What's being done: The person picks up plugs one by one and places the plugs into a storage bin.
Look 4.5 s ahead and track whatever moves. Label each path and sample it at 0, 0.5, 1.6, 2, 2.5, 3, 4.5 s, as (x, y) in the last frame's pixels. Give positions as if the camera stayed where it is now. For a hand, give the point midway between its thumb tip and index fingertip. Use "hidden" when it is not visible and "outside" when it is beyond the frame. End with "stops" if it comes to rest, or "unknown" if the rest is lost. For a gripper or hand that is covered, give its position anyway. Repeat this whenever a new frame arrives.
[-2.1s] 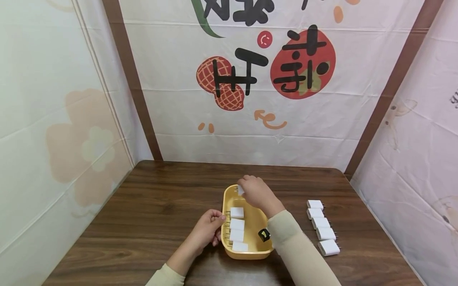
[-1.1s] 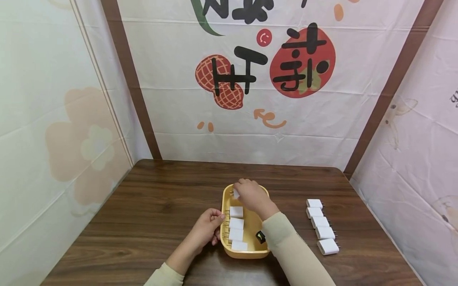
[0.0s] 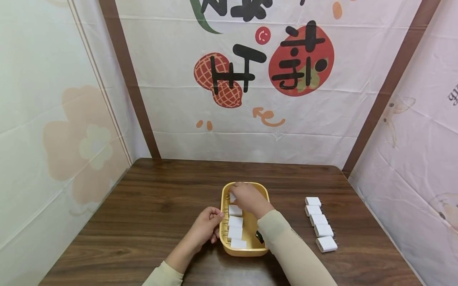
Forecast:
right hand: (222, 197) (222, 200) (221, 200) (222, 201) (221, 201) (223, 196) (239, 195)

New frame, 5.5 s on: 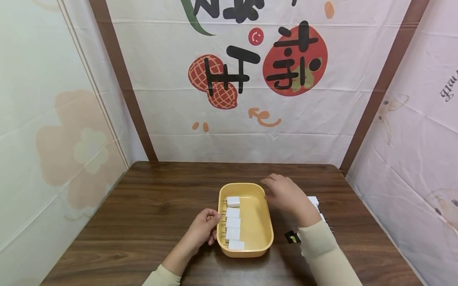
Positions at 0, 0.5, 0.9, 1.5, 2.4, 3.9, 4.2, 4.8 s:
right hand: (254, 189) (265, 185) (274, 183) (287, 185) (296, 196) (299, 196) stops

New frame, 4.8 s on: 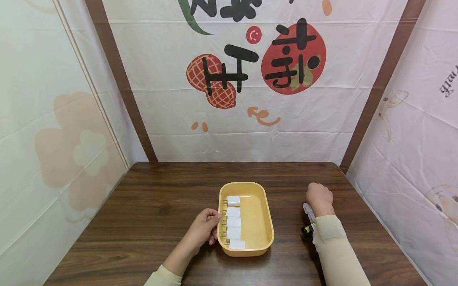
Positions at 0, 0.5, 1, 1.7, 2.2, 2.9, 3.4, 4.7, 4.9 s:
white plug adapter: (306, 196) (306, 195) (304, 194) (301, 189) (298, 186) (292, 182) (284, 182) (260, 190) (257, 191)
right hand: (300, 193) (300, 194) (299, 194) (294, 189) (291, 186) (284, 183) (275, 182) (250, 190) (248, 192)

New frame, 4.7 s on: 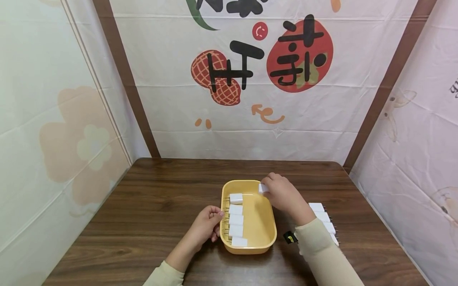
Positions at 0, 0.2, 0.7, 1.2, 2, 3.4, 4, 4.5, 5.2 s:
white plug adapter: (263, 188) (261, 190) (254, 196) (250, 202) (249, 204) (249, 203) (254, 203) stops
right hand: (253, 189) (251, 190) (244, 197) (241, 202) (241, 203) (242, 201) (241, 197) (245, 193) (259, 185)

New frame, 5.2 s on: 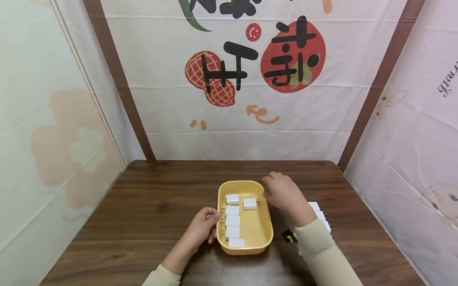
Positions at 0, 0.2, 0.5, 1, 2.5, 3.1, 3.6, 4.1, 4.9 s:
white plug adapter: (314, 206) (314, 206) hidden hidden (307, 206) (306, 205) (304, 203) (301, 199) (289, 196)
right hand: (254, 186) (259, 185) (268, 188) (284, 194) (299, 206) (298, 205) (296, 202) (292, 198) (279, 195)

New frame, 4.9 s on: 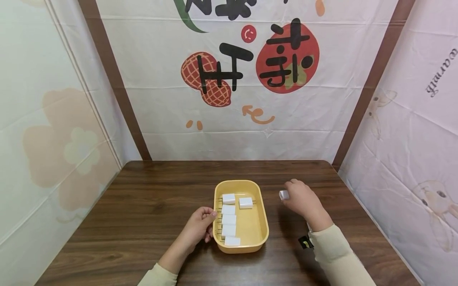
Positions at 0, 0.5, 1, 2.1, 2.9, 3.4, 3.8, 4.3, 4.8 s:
white plug adapter: (284, 195) (274, 195) (264, 198) (246, 206) (243, 210) stops
right hand: (275, 194) (265, 195) (254, 200) (238, 209) (237, 212) (236, 210) stops

